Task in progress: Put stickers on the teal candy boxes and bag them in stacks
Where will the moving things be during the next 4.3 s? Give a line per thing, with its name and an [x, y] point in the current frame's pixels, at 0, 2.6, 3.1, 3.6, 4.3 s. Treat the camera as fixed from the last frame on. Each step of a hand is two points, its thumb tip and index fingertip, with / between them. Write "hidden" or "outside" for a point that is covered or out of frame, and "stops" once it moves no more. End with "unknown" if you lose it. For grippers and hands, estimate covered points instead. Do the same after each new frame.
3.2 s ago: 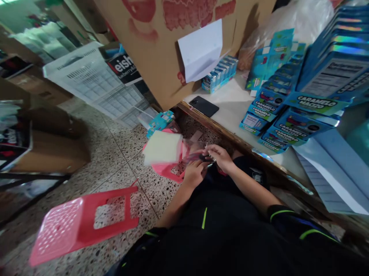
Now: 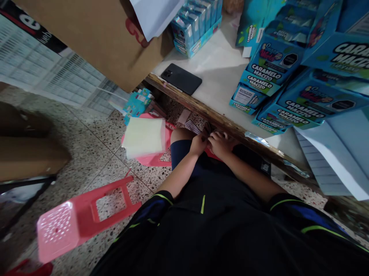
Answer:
clear plastic bag: [208, 133] hidden [199, 158] [201, 156] [191, 136]
left hand: [206, 140]/[208, 139] [205, 170]/[204, 164] [187, 155]/[189, 151] [186, 163]/[189, 159] [176, 148]/[184, 146]

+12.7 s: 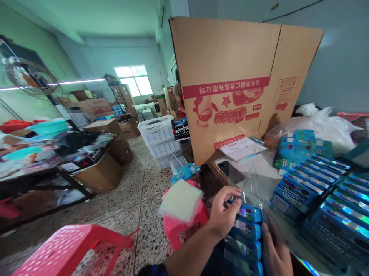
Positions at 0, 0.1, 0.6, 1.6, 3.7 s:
clear plastic bag: [254, 188] [250, 186] [253, 184] [247, 182] [246, 190]
left hand: [238, 201]/[239, 197] [236, 199]/[234, 189] [233, 191]/[234, 193] [233, 201]/[238, 196] [232, 225]/[240, 212]
right hand: [262, 223]/[260, 213] [261, 223]/[260, 213] [261, 219]/[260, 211] [262, 220]/[262, 213] [261, 229]/[259, 223]

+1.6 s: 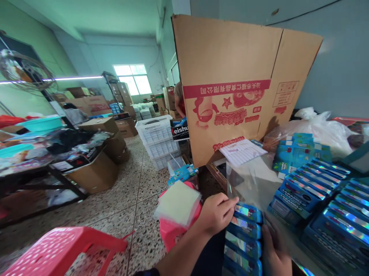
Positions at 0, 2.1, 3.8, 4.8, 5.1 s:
clear plastic bag: [248, 186] [246, 194] [261, 190] [265, 195] [265, 192]
tray of six teal candy boxes: [244, 242] [245, 254] [260, 256] [261, 253] [258, 247]
left hand: [233, 206]/[239, 200] [232, 230]/[240, 217] [242, 226]/[239, 210] [242, 225]/[243, 218] [242, 221]/[244, 219]
right hand: [263, 226]/[262, 218] [261, 236]/[259, 228] [270, 242]/[264, 236] [279, 251]/[274, 255] [279, 247]/[275, 237]

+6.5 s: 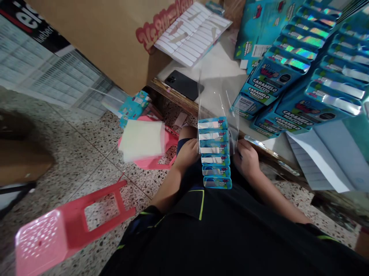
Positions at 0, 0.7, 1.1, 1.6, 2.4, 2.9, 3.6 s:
clear plastic bag: [218, 113] [216, 132] [215, 142] [214, 142] [216, 123] [218, 102] [218, 100]
tray of six teal candy boxes: [214, 153] [214, 155] [213, 155] [213, 154] [216, 132] [216, 111] [217, 109]
left hand: [203, 150]/[204, 148] [203, 168]/[202, 167] [204, 176]/[203, 175] [208, 181]/[210, 173] [208, 168]/[204, 147] [201, 139]/[192, 119] [213, 141]/[204, 114]
right hand: [236, 151]/[228, 149] [237, 166]/[229, 157] [237, 173]/[230, 172] [237, 172]/[228, 168] [227, 168]/[226, 147] [211, 152]/[226, 120] [215, 145]/[230, 108]

